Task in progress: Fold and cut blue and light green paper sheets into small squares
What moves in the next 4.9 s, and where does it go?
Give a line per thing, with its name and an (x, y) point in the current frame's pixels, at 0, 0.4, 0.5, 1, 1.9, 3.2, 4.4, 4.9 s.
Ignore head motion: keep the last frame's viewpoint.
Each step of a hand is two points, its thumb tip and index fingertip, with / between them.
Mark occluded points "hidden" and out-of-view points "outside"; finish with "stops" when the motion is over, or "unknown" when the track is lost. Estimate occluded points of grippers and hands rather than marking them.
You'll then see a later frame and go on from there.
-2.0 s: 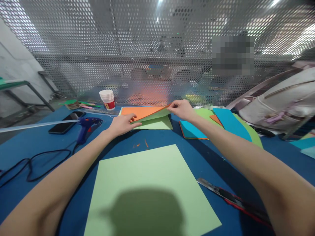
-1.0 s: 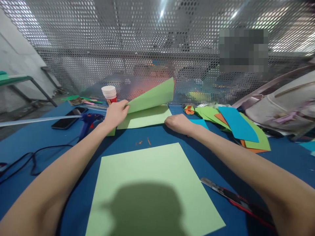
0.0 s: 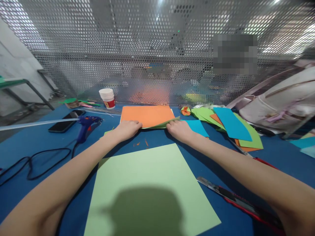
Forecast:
light green paper sheet: (146, 186) (146, 186) (146, 186) (146, 186) (145, 189) (156, 184) (165, 181) (158, 186)
left hand: (137, 129)/(139, 130) (134, 127)/(136, 129) (133, 127)/(136, 129) (137, 137)/(138, 135) (127, 172)/(125, 165) (121, 154)/(119, 143) (117, 151)/(115, 150) (126, 170)/(127, 158)
right hand: (171, 128)/(170, 129) (167, 136)/(167, 129) (167, 136)/(167, 129) (203, 168)/(200, 163) (178, 163)/(179, 152) (184, 145)/(184, 131) (202, 155)/(198, 145) (205, 146)/(203, 136)

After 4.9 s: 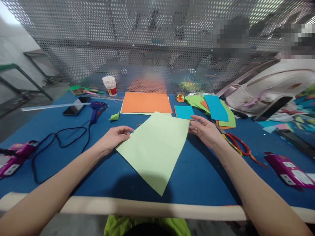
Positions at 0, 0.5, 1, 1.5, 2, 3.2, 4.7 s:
light green paper sheet: (156, 146) (152, 141) (150, 133) (168, 150) (171, 152) (170, 161) (169, 161)
left hand: (134, 138)/(134, 132) (126, 137)/(131, 133) (128, 140)/(131, 132) (140, 163)/(143, 163) (140, 130)/(141, 131) (127, 137)/(128, 139) (130, 139)/(129, 142)
right hand: (190, 121)/(190, 116) (177, 161)/(162, 146) (181, 141)/(179, 144) (184, 145)/(181, 145) (186, 143)/(191, 146) (178, 146)/(163, 141) (177, 153)/(165, 151)

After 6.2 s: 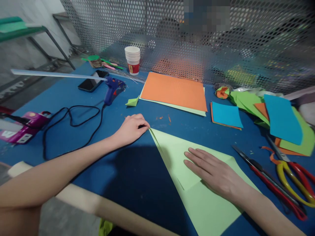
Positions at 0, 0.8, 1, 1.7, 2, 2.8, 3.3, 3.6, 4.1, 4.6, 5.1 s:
light green paper sheet: (195, 176) (197, 178) (196, 178) (197, 176) (196, 175) (202, 182) (200, 180) (199, 180) (200, 180) (197, 176) (198, 175)
left hand: (147, 126)/(149, 130) (147, 126)/(149, 130) (148, 126)/(149, 129) (149, 126)/(150, 129) (149, 126)/(150, 129) (165, 153)/(172, 140) (172, 178)/(177, 152) (172, 176)/(177, 152) (171, 174)/(177, 151) (168, 162)/(178, 150) (168, 161)/(177, 149)
right hand: (203, 168)/(182, 162) (200, 174)/(180, 168) (199, 175)/(180, 169) (198, 177)/(180, 172) (198, 178)/(181, 172) (196, 181)/(180, 173) (196, 181)/(180, 173) (197, 180)/(180, 173) (197, 180)/(180, 173) (195, 182)/(181, 173) (195, 181)/(181, 172)

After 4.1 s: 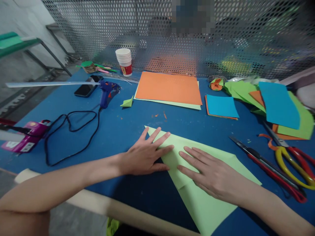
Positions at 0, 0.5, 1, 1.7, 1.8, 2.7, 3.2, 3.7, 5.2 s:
left hand: (168, 170)/(174, 147) (165, 158)/(174, 146) (165, 157)/(174, 145) (167, 159)/(174, 145) (168, 160)/(173, 145) (163, 154)/(165, 131) (181, 163)/(186, 142) (176, 177)/(183, 152) (169, 206)/(191, 182)
right hand: (195, 173)/(178, 168) (193, 175)/(179, 168) (193, 175)/(179, 167) (192, 175)/(178, 166) (192, 175)/(178, 167) (193, 196)/(179, 178) (192, 196)/(178, 178) (192, 198)/(176, 177) (209, 166)/(217, 137)

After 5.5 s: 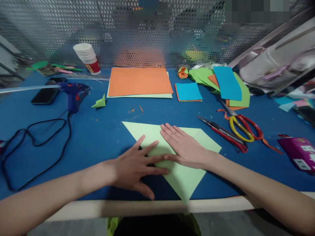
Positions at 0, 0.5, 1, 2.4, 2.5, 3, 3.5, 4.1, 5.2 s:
left hand: (153, 204)/(169, 173) (152, 149)/(150, 127) (137, 140)/(128, 120) (159, 199)/(169, 174) (158, 198)/(169, 173) (149, 191)/(161, 173) (144, 170)/(155, 166) (148, 169)/(155, 167) (141, 170)/(153, 166)
right hand: (162, 159)/(158, 132) (162, 159)/(158, 133) (189, 156)/(192, 131) (202, 137)/(193, 126) (208, 139)/(197, 133) (209, 144)/(201, 145) (207, 143)/(201, 141) (205, 143)/(199, 140) (206, 144)/(196, 141)

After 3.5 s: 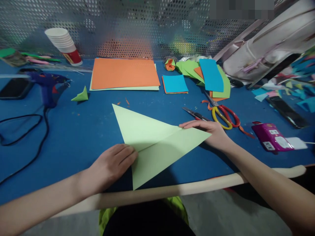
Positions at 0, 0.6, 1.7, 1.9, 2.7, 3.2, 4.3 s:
light green paper sheet: (154, 141) (156, 143) (155, 144) (152, 136) (134, 83) (135, 119) (133, 134)
left hand: (129, 161)/(139, 157) (132, 160)/(139, 158) (126, 162)/(138, 158) (126, 149)/(134, 149) (97, 62)/(89, 54) (122, 110)/(118, 106) (114, 116)/(118, 120)
right hand: (188, 132)/(184, 130) (187, 132)/(182, 130) (189, 134)/(180, 132) (189, 127)/(183, 128) (195, 40)/(201, 47) (163, 101)/(167, 104) (166, 116)/(160, 117)

